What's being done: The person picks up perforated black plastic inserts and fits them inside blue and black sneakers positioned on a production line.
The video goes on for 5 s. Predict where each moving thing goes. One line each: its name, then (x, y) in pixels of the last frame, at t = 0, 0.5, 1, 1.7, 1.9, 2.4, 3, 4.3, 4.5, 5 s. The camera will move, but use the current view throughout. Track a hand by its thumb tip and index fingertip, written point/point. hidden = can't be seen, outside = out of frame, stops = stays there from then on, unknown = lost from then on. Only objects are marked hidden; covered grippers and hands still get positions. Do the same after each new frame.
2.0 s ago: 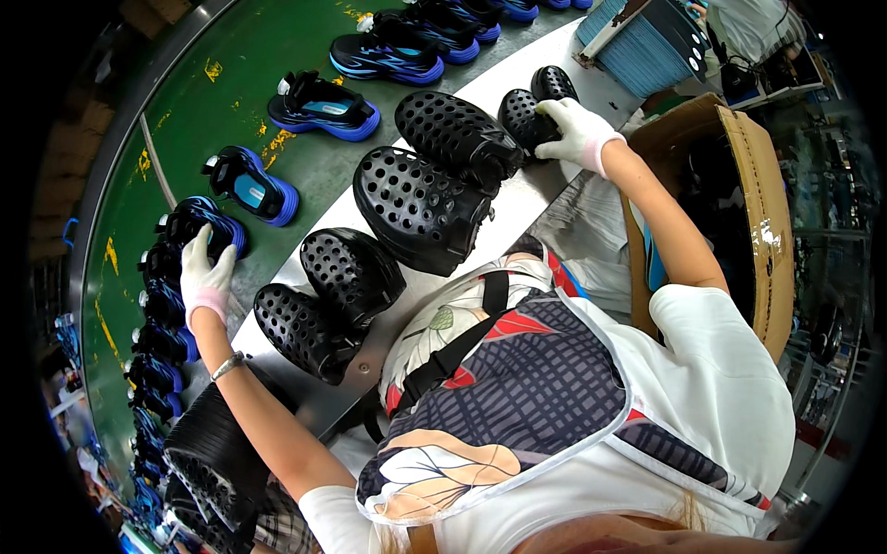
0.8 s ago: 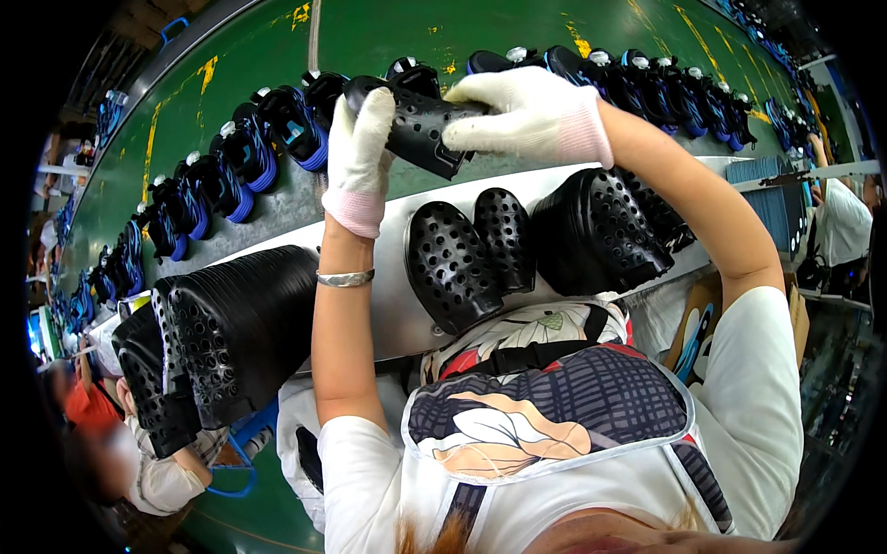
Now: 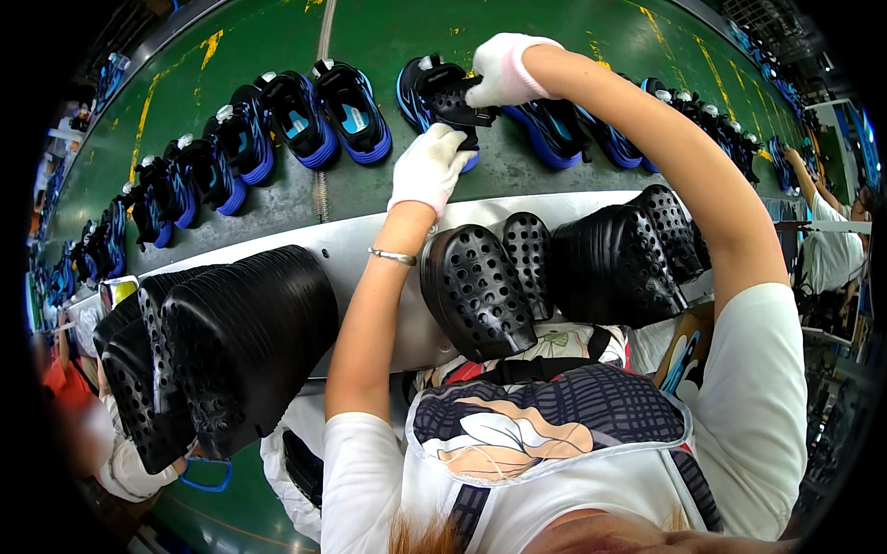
perforated black plastic insert: hidden hidden hidden hidden hidden (692, 234) (705, 227) (528, 123) (527, 131) (476, 99)
blue and black sneaker: (430, 105) (426, 109) (421, 110) (411, 115) (412, 108) (377, 112) (398, 115) (373, 118) stops
blue and black sneaker: (545, 129) (545, 129) (545, 129) (545, 129) (545, 129) (545, 129) (545, 129) (545, 129) (470, 107) (465, 110)
left hand: (472, 154)/(462, 140) (474, 152)/(465, 139) (471, 156)/(455, 149) (453, 161)/(446, 150) (447, 158)/(443, 145) (399, 145)/(379, 143) (411, 125)/(405, 96) (518, 156)/(511, 133) (499, 171)/(500, 134) (500, 164)/(506, 140)
right hand: (475, 100)/(499, 86) (483, 97)/(517, 93) (449, 120)/(444, 111) (426, 116)/(423, 109) (421, 114)/(425, 106) (706, 199)/(703, 196) (702, 245)/(711, 231) (552, 131)/(573, 136) (547, 131)/(572, 130) (487, 109)/(501, 105)

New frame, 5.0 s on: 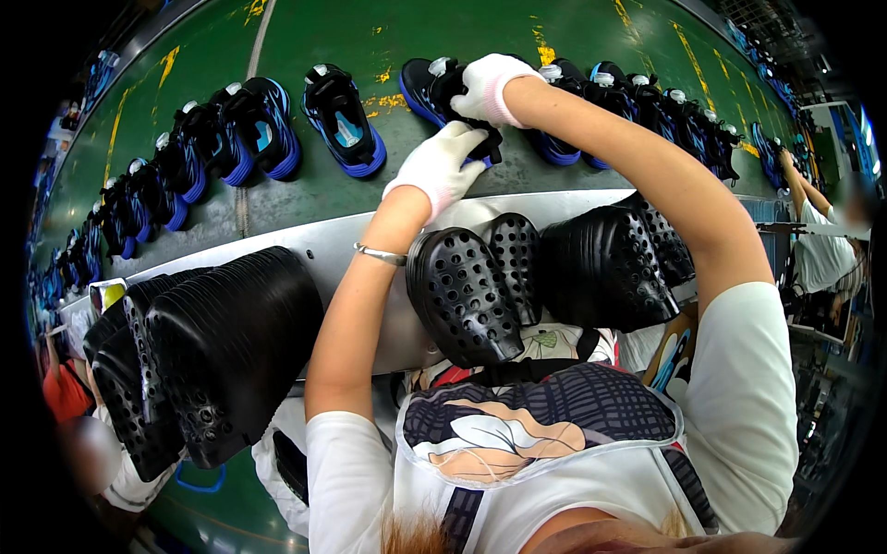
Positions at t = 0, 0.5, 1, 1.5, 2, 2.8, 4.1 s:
perforated black plastic insert: (665, 238) (666, 239) (666, 239) (667, 239) (668, 235) (528, 114) (589, 116)
blue and black sneaker: (441, 107) (435, 107) (427, 105) (368, 107) (382, 109) (396, 100) (396, 100)
left hand: (479, 162)/(485, 136) (486, 156)/(481, 148) (458, 156)/(451, 150) (366, 147)/(376, 108) (407, 131)/(404, 98) (509, 40)/(553, 62) (506, 90)/(496, 60)
right hand: (464, 105)/(479, 100) (457, 114)/(456, 104) (467, 127)/(463, 112) (685, 246)/(691, 231) (672, 263)/(691, 237) (588, 186)/(568, 117) (622, 141)/(628, 125)

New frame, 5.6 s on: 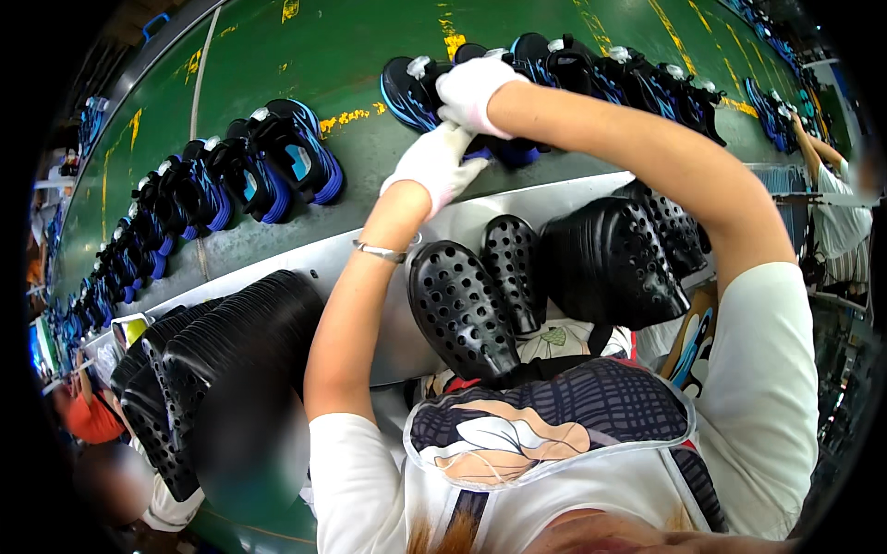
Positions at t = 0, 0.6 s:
right hand: (462, 110)/(468, 100) (446, 104)/(443, 100)

